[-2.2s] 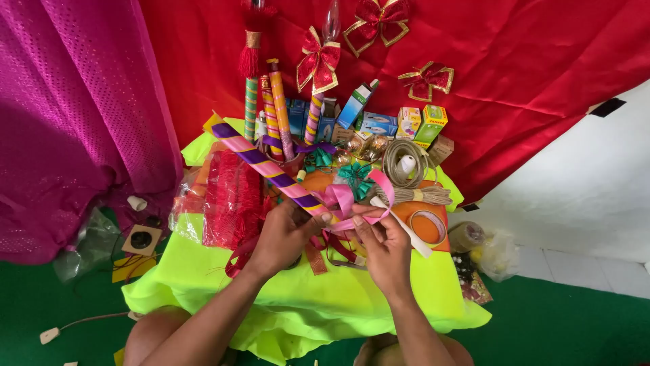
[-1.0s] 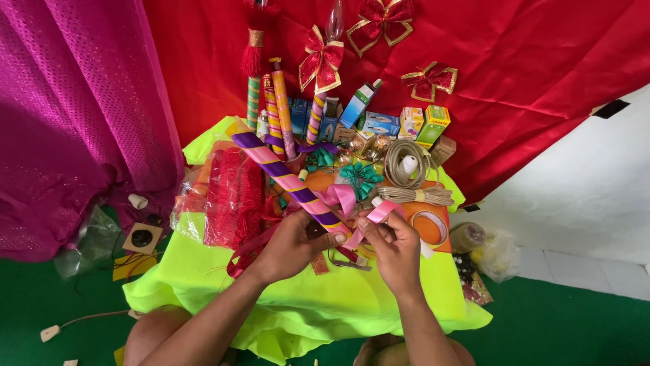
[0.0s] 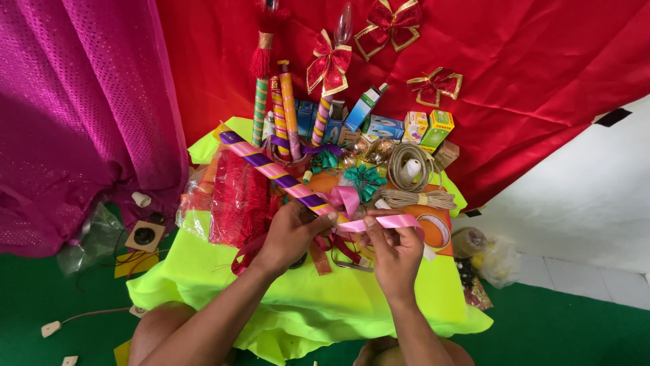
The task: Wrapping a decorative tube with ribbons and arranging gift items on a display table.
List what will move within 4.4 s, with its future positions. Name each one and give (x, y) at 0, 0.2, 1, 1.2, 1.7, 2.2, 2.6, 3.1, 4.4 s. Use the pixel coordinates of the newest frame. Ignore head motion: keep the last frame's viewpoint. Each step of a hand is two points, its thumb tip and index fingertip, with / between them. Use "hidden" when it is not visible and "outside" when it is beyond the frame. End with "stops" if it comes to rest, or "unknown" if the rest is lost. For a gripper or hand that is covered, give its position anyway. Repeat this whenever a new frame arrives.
purple, pink and yellow striped tube: (279, 177) (278, 176) (297, 182) (297, 182) (300, 184) (297, 190) (292, 197) (290, 202) (283, 222)
pink satin ribbon strip: (381, 222) (382, 224) (386, 219) (383, 219) (383, 218) (381, 217) (375, 221) (387, 216) (371, 246)
left hand: (339, 215)/(333, 212) (337, 213)/(331, 211) (345, 236)/(341, 226) (347, 234)/(340, 228) (344, 239)/(343, 227) (349, 249)/(357, 226) (355, 253)/(360, 233) (357, 246)/(361, 230) (362, 256)/(366, 233)
right hand: (368, 224)/(368, 218) (367, 225)/(367, 219) (370, 223)/(373, 219) (368, 224)/(370, 219) (371, 225)/(374, 219) (363, 228)/(361, 223) (363, 230)/(365, 233) (374, 222)/(374, 226) (367, 232)/(366, 232)

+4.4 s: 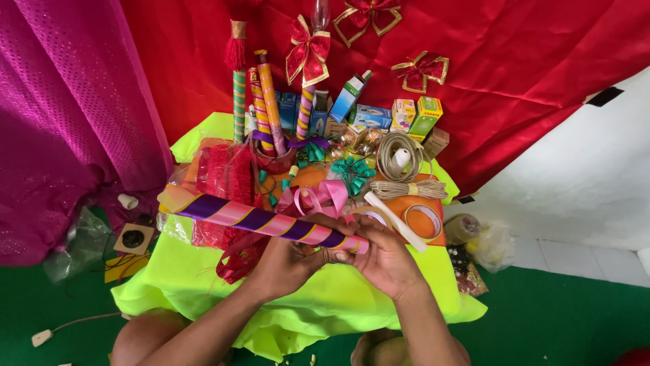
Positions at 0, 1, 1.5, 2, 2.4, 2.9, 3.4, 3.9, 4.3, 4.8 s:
purple, pink and yellow striped tube: (264, 222) (247, 194) (244, 196) (253, 197) (252, 195) (249, 195) (256, 195) (255, 199) (255, 199) (257, 207)
pink satin ribbon strip: (359, 242) (353, 254) (362, 215) (364, 218) (362, 222) (356, 221) (355, 218) (356, 214) (352, 214) (355, 206)
left hand: (345, 255)/(350, 230) (325, 221)/(326, 200) (324, 215)/(324, 199) (332, 222)/(333, 214) (330, 220)/(332, 212) (324, 218)/(325, 211) (327, 220)/(330, 216) (330, 223)/(332, 217) (328, 221)/(328, 215) (337, 227)/(336, 216)
right hand: (353, 227)/(352, 227) (351, 227)/(356, 213) (341, 232)/(342, 224) (343, 229)/(344, 220) (343, 233)/(341, 227) (335, 233)/(330, 224) (338, 233)/(336, 226) (340, 226)/(338, 220) (334, 232)/(332, 225) (348, 220)/(351, 218)

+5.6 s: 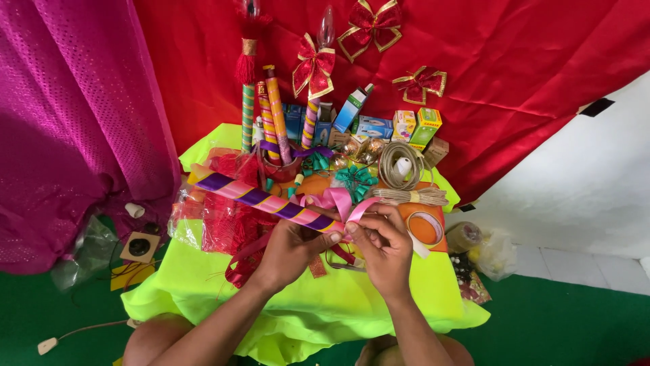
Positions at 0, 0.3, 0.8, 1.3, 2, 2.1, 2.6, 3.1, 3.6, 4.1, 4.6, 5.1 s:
purple, pink and yellow striped tube: (269, 203) (271, 208) (277, 204) (272, 207) (268, 205) (266, 205) (266, 216) (260, 222) (258, 230) (257, 223) (264, 213) (263, 215)
left hand: (344, 238)/(345, 223) (344, 244)/(346, 226) (341, 249)/(344, 229) (347, 251)/(349, 232) (344, 226)/(336, 218) (341, 231)/(336, 216) (340, 235)/(333, 217) (351, 241)/(340, 221) (343, 250)/(339, 229) (345, 252)/(335, 231) (347, 247)/(338, 221) (348, 244)/(338, 225)

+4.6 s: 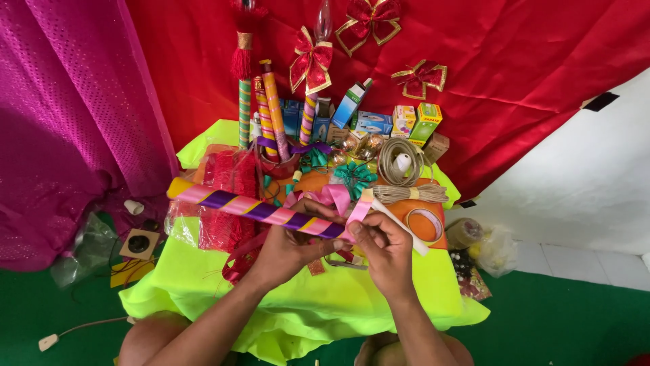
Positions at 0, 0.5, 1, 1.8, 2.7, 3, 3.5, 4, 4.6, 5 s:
pink satin ribbon strip: (360, 211) (359, 214) (357, 217) (350, 220) stops

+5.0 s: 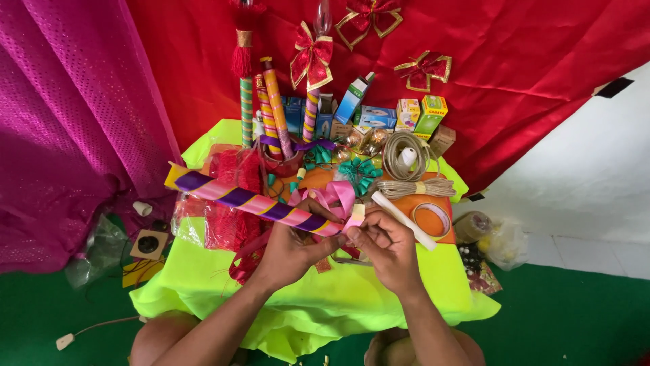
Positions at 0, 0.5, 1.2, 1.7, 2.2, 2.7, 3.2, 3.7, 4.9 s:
purple, pink and yellow striped tube: (256, 203) (259, 205) (269, 201) (260, 218) (259, 208) (262, 205) (262, 202) (262, 203) (263, 195)
pink satin ribbon strip: (354, 219) (354, 224) (357, 222) (355, 221) (353, 220) (356, 222) (356, 222) (352, 222) (344, 233)
left hand: (345, 240)/(335, 220) (342, 246)/(337, 224) (348, 243)/(338, 222) (338, 243)/(331, 221) (346, 233)/(337, 219) (345, 238)/(341, 212) (342, 232)/(338, 206) (337, 221)/(331, 209) (340, 244)/(336, 220)
right hand: (353, 231)/(359, 235) (347, 232)/(353, 238) (353, 228)/(359, 235) (350, 231)/(356, 235) (350, 230)/(350, 227) (353, 225)/(353, 225) (352, 226)/(355, 228) (348, 224)/(355, 230) (347, 228)/(345, 230)

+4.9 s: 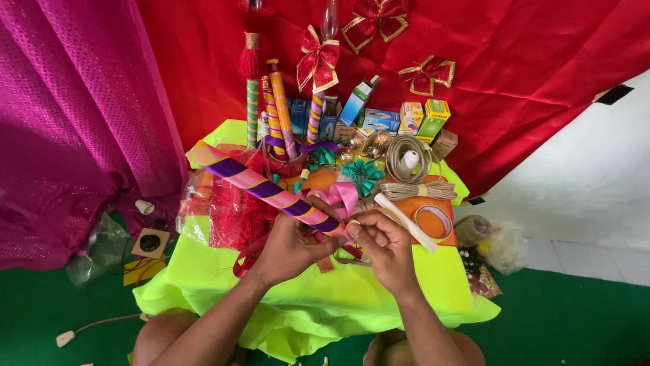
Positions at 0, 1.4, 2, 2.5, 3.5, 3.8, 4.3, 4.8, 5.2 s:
purple, pink and yellow striped tube: (269, 192) (278, 209) (271, 207) (317, 190) (336, 233) (325, 243) (322, 247) (325, 250) (329, 251)
left hand: (344, 241)/(340, 217) (348, 253)/(348, 212) (343, 227)/(336, 198) (279, 187)/(279, 180) (279, 233)/(281, 225) (268, 239)/(268, 230) (264, 241)/(269, 237) (268, 246)/(272, 241) (263, 244)/(267, 237)
right hand: (351, 226)/(349, 228) (358, 232)/(367, 227) (358, 219)/(352, 210) (392, 200)/(388, 193) (408, 219)/(403, 232) (396, 240)/(394, 247) (394, 249)/(389, 248) (396, 249)/(392, 251) (398, 251)/(394, 255)

